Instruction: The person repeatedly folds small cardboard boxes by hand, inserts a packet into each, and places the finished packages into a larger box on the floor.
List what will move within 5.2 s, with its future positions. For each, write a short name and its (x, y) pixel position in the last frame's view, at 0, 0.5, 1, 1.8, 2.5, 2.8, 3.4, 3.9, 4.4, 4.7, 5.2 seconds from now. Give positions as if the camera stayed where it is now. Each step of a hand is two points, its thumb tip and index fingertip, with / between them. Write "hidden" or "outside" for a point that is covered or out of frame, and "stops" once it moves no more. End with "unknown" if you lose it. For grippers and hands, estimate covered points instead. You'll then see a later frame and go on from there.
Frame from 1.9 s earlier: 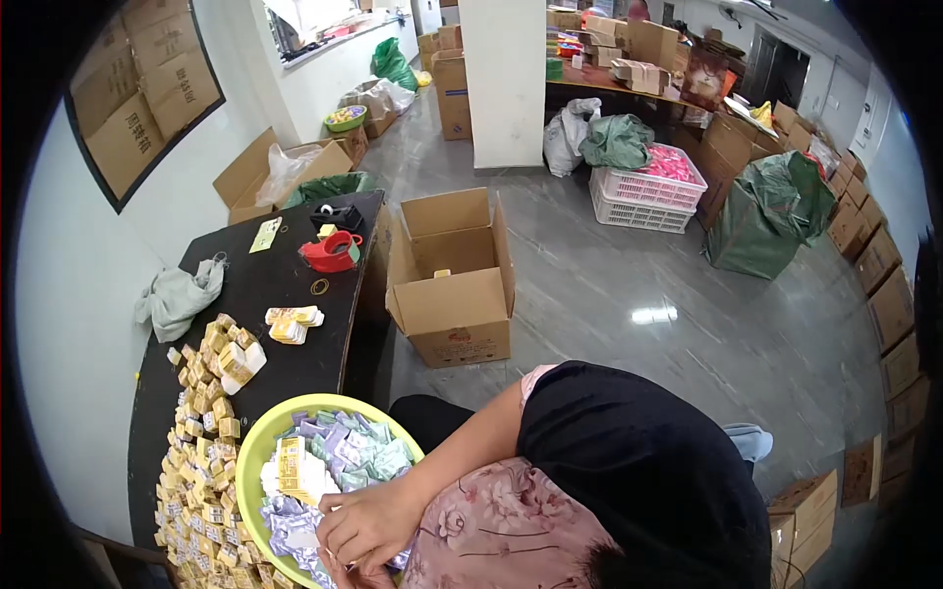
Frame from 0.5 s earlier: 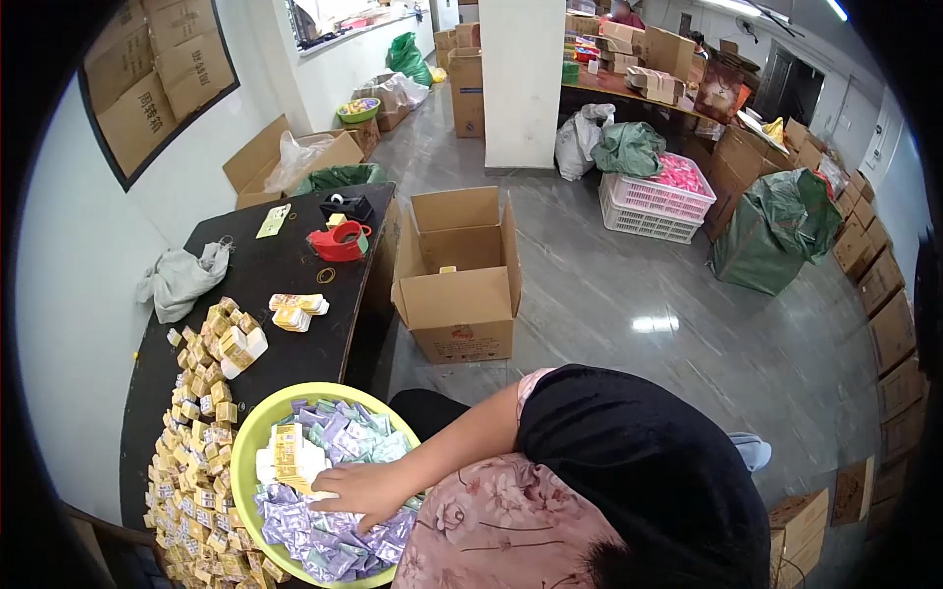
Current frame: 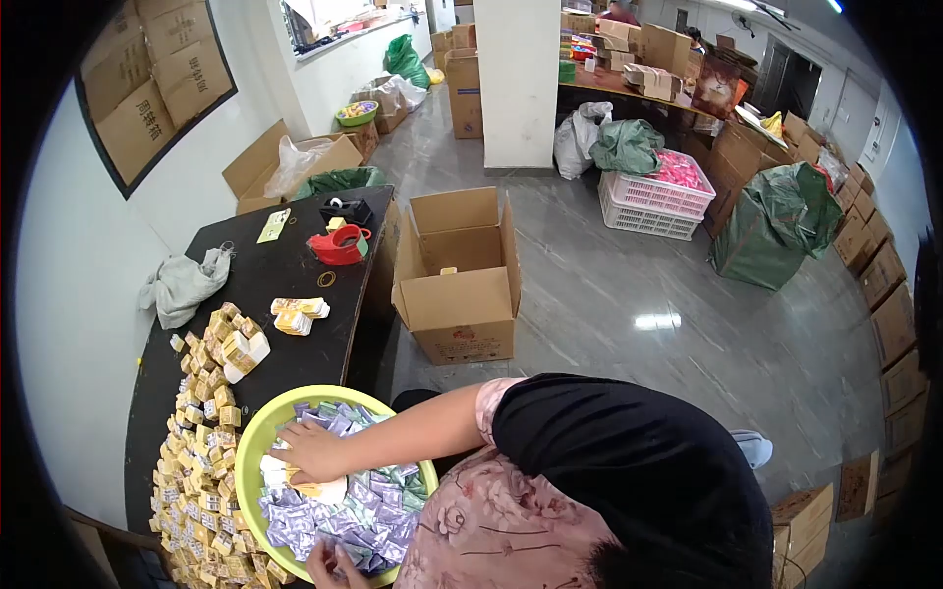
small yellow and white cardboard box: (301, 477) (298, 535) (313, 531) (328, 537) (338, 545) (334, 543) (343, 541) (332, 541) (302, 552) (310, 543) (321, 533)
left hand: (344, 532)/(330, 527) (300, 546)/(300, 532) (303, 542)/(292, 528) (327, 543)/(288, 529) (334, 534)/(293, 523) (339, 533)/(297, 521) (339, 540)/(300, 528) (321, 540)/(292, 528) (307, 551)/(290, 537) (302, 560)/(290, 545) (330, 539)/(315, 529)
right hand: (289, 474)/(269, 445) (319, 542)/(277, 519) (314, 515)/(303, 508) (335, 534)/(309, 512) (352, 544)/(331, 537) (335, 538)/(327, 530) (328, 529)/(326, 524) (333, 515)/(315, 504) (383, 514)/(367, 502) (389, 519)/(378, 506) (341, 517)/(326, 515)

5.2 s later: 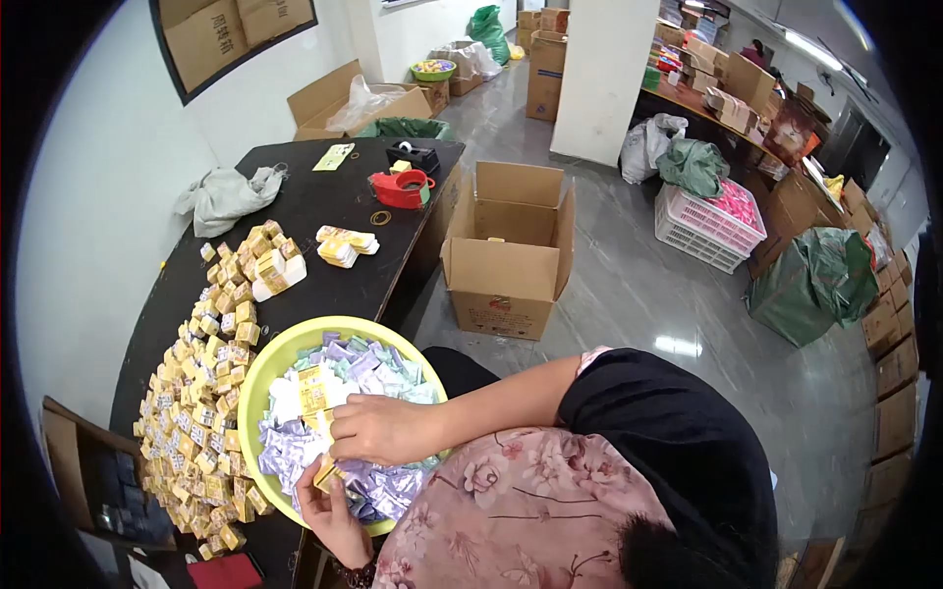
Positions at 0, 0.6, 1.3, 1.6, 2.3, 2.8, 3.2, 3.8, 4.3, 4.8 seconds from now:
small yellow and white cardboard box: (327, 471) (329, 477) (362, 497) (352, 491) (344, 481) (339, 484) (332, 491) outside hidden hidden
small yellow and white cardboard box: hidden hidden hidden hidden (312, 442) (312, 442) (312, 442) (332, 433) (327, 434) (305, 469)
left hand: (333, 479)/(318, 466) (328, 477)/(320, 466) (329, 490)/(335, 458) (343, 487)/(337, 464) (331, 484)/(324, 456) (333, 481)/(321, 458) (331, 486)/(315, 466) (296, 578)/(295, 574) outside (319, 477)/(299, 459)
right hand: (355, 459)/(340, 453) (348, 455)/(332, 459) (365, 493)/(347, 492) (362, 491)/(347, 480) (343, 477)/(328, 469) (346, 472)/(331, 469) (352, 475)/(337, 469) (363, 440)/(339, 402) (347, 410)/(345, 405) (341, 449)/(325, 432)

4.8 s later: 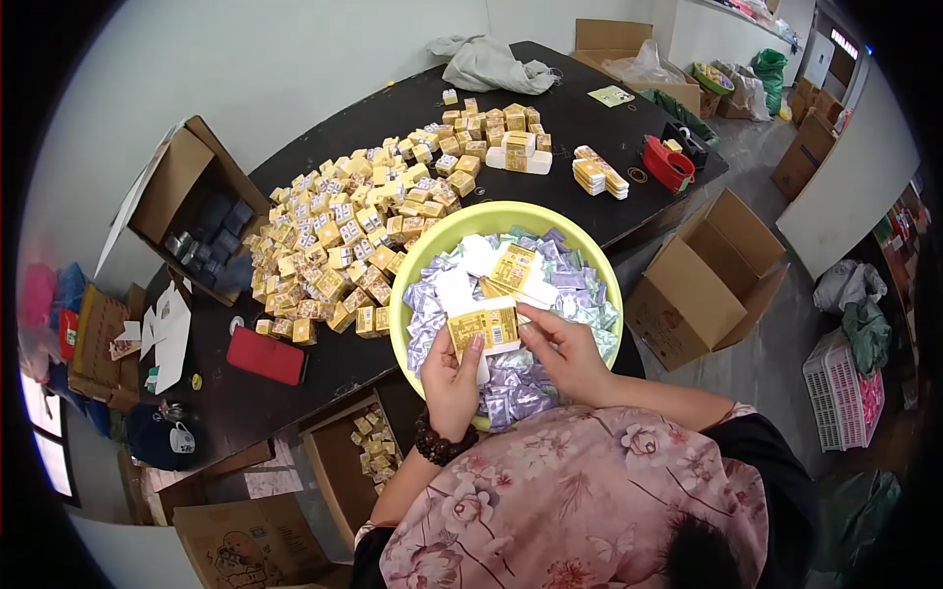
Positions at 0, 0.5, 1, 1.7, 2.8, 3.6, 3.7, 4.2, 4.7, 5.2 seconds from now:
small yellow and white cardboard box: (483, 327) (501, 328) (504, 353) (514, 362) (453, 346) (441, 338) (442, 339) (481, 348) (508, 368) (511, 365)
small foil packet: hidden hidden hidden hidden hidden (520, 349) (541, 338) (502, 330) hidden hidden
left hand: (480, 342)/(469, 314) (511, 344)/(469, 300) (511, 370)/(495, 328) (514, 370)/(489, 337) (444, 342)/(441, 322) (434, 339)/(424, 321) (437, 339)/(425, 322) (478, 348)/(474, 328) (479, 361)/(494, 345) (486, 358)/(498, 329)
right hand: (524, 334)/(518, 310) (519, 340)/(512, 300) (525, 363)/(507, 321) (515, 358)/(519, 346) (509, 381)/(504, 362) (531, 356)/(532, 347) (538, 340)/(542, 331) (523, 346)/(511, 339) (518, 391)/(503, 377) (516, 360)/(518, 346)

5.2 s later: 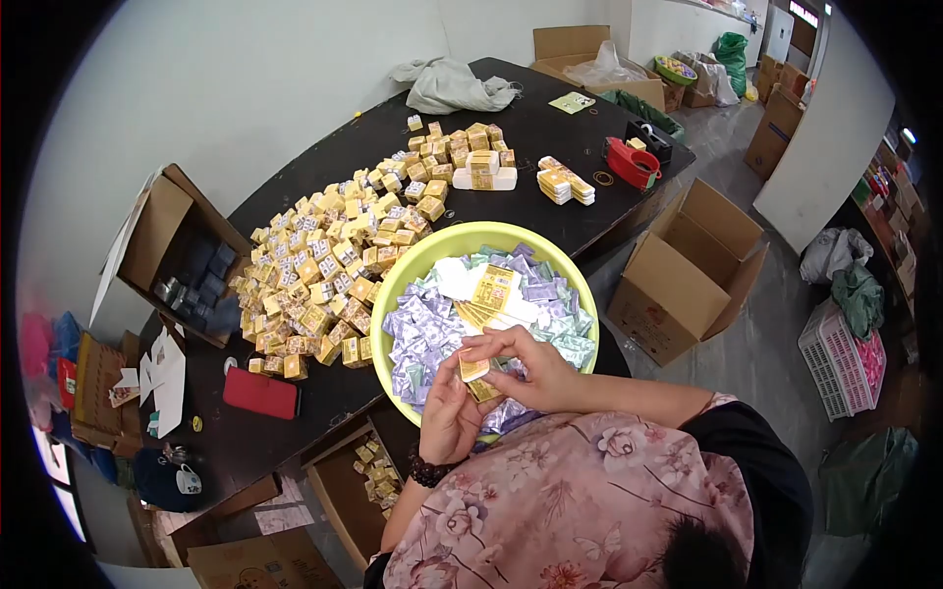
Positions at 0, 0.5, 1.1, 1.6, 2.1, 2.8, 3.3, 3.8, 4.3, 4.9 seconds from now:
small yellow and white cardboard box: (495, 287) (495, 287) (495, 287) (492, 292) (462, 330) (465, 348) (477, 378) (482, 377) (482, 382) (430, 376)
left hand: (460, 377)/(470, 348) (460, 379)/(461, 351) (402, 460)/(374, 437) (446, 417)/(433, 396) (420, 376)/(413, 351) (473, 363)/(447, 326) (480, 388)/(468, 359) (486, 388)/(453, 352) (482, 388)/(477, 359) (423, 373)/(412, 361)
right hand: (488, 376)/(488, 363) (488, 378)/(478, 372) (490, 345)/(489, 313) (496, 296)/(500, 261) (492, 324)/(482, 310) (490, 361)/(475, 316) (489, 377)/(482, 361) (484, 374)/(484, 358) (491, 364)/(487, 362) (501, 381)/(485, 355)

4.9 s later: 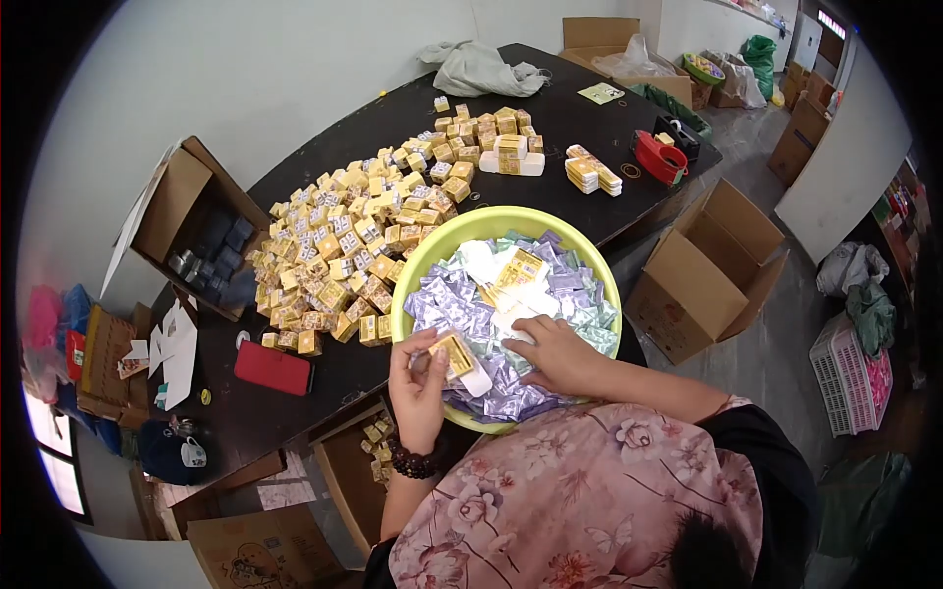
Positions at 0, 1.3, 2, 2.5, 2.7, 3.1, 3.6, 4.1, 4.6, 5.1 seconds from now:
small yellow and white cardboard box: (455, 358) (479, 368) (492, 372) (496, 367) (494, 369) (446, 368) hidden hidden hidden hidden
small yellow and white cardboard box: (519, 272) (519, 272) (519, 272) (519, 272) (519, 272) (519, 272) (503, 288) (488, 348) (515, 351) (522, 368)
left hand: (446, 354)/(435, 342) (456, 352)/(463, 339) (489, 373)/(500, 342) (490, 367)/(486, 330) (484, 367)/(484, 331) (437, 374)/(438, 337) (357, 412)/(343, 395) (462, 348)/(453, 319) (495, 356)/(477, 321) (502, 381)/(486, 343)
right hand: (523, 367)/(508, 340) (514, 366)/(490, 350) (504, 385)/(505, 374) (508, 358)/(501, 339) (511, 366)/(497, 354) (517, 336)/(510, 303) (519, 269)/(518, 261) (512, 341)/(506, 336) (502, 353)/(510, 324) (514, 366)/(510, 355)

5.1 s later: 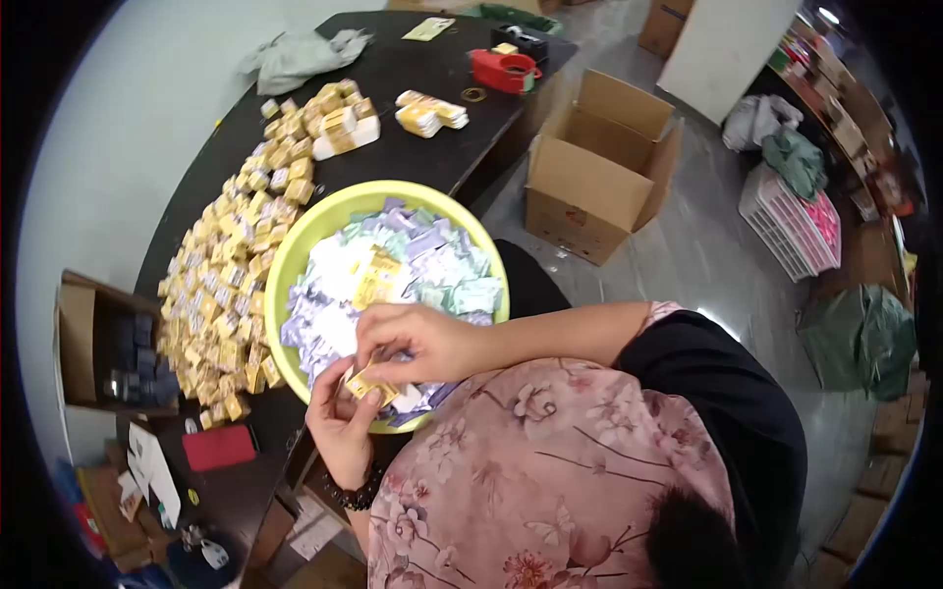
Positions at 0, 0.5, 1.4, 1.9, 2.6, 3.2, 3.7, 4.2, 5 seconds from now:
small yellow and white cardboard box: (371, 387) (361, 388) (353, 393) (317, 379) (356, 397) (348, 383) (347, 404) hidden hidden
small yellow and white cardboard box: (380, 280) (380, 280) (380, 280) (380, 280) (380, 280) (380, 280) (380, 280) (384, 278) (344, 326)
left hand: (378, 393)/(348, 359) (378, 386)/(330, 365) (365, 393)/(347, 374) (320, 380)/(311, 354) (342, 390)/(343, 364) (344, 386)/(343, 350) (340, 403)/(340, 373) (349, 407)/(345, 398) (357, 364)/(323, 338)
right hand: (378, 376)/(369, 367) (368, 372)/(370, 358) (384, 321)/(367, 315) (366, 319)/(354, 308) (375, 390)/(354, 393) (362, 388)/(345, 371) (368, 357)/(341, 339) (382, 277)/(387, 244) (367, 333)/(353, 298)

